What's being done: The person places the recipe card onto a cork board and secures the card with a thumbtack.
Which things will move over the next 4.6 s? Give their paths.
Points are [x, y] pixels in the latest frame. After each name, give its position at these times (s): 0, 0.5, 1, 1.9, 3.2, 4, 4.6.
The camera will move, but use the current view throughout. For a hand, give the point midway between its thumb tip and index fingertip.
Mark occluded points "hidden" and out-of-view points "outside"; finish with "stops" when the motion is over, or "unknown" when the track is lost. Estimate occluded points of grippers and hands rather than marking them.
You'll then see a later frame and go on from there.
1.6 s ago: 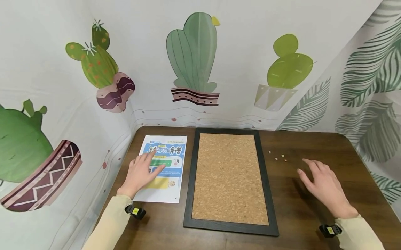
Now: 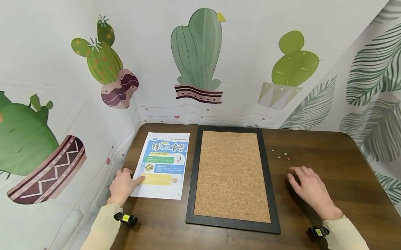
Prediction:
right hand: [291, 174] [296, 173] [297, 166] [291, 161] [295, 158] stops

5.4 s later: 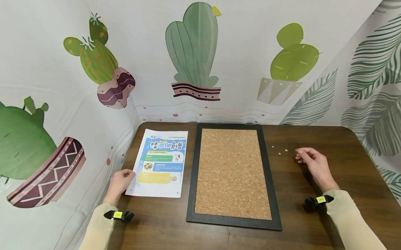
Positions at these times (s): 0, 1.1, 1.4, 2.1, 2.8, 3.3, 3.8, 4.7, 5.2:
colorful printed recipe card: [160, 162] [163, 154] [170, 157] [190, 162] [207, 166] [217, 167] [223, 167] [229, 166] [230, 166]
red thumbtack: [296, 150] [294, 150] [292, 151] [290, 152] [289, 152] [288, 153] stops
left hand: [133, 174] [136, 170] [142, 170] [161, 172] [179, 172] [189, 172] [197, 176] [203, 176] [203, 177]
right hand: [298, 151] [297, 152] [295, 152] [293, 152] [291, 153] [291, 154] [289, 155] stops

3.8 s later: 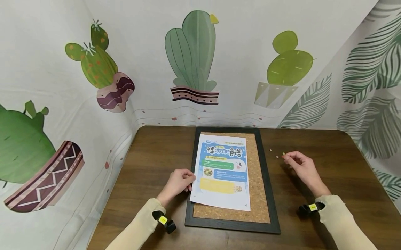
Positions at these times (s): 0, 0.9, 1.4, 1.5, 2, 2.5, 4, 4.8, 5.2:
red thumbtack: [283, 156] [283, 156] [283, 156] [283, 156] [280, 156] [273, 156] [218, 133] [205, 138] [205, 139]
left hand: [196, 179] [202, 180] [202, 180] [201, 180] [207, 178] stops
right hand: [286, 158] [287, 158] [286, 158] [285, 158] [284, 158] [276, 158] [219, 133] [206, 139] [206, 139]

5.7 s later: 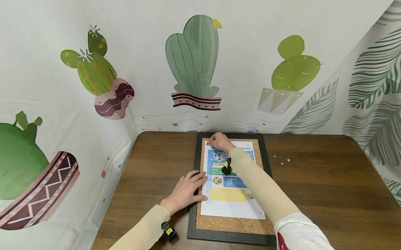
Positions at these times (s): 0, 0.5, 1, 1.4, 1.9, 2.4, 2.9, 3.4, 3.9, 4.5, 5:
red thumbtack: [207, 143] [209, 142] [204, 152] [201, 170] [200, 171] [202, 168] [201, 168] [201, 170] [202, 169] [204, 151] [209, 142]
right hand: [210, 145] [210, 144] [204, 154] [201, 172] [201, 173] [203, 170] [202, 169] [202, 172] [202, 171] [205, 153] [211, 143]

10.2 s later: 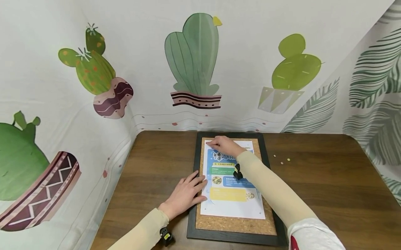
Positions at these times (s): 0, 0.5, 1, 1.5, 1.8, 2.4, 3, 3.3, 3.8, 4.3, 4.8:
right hand: [209, 146] [210, 146] [211, 148] [224, 152] [238, 155] [281, 162] [297, 162] [295, 160] [291, 160] stops

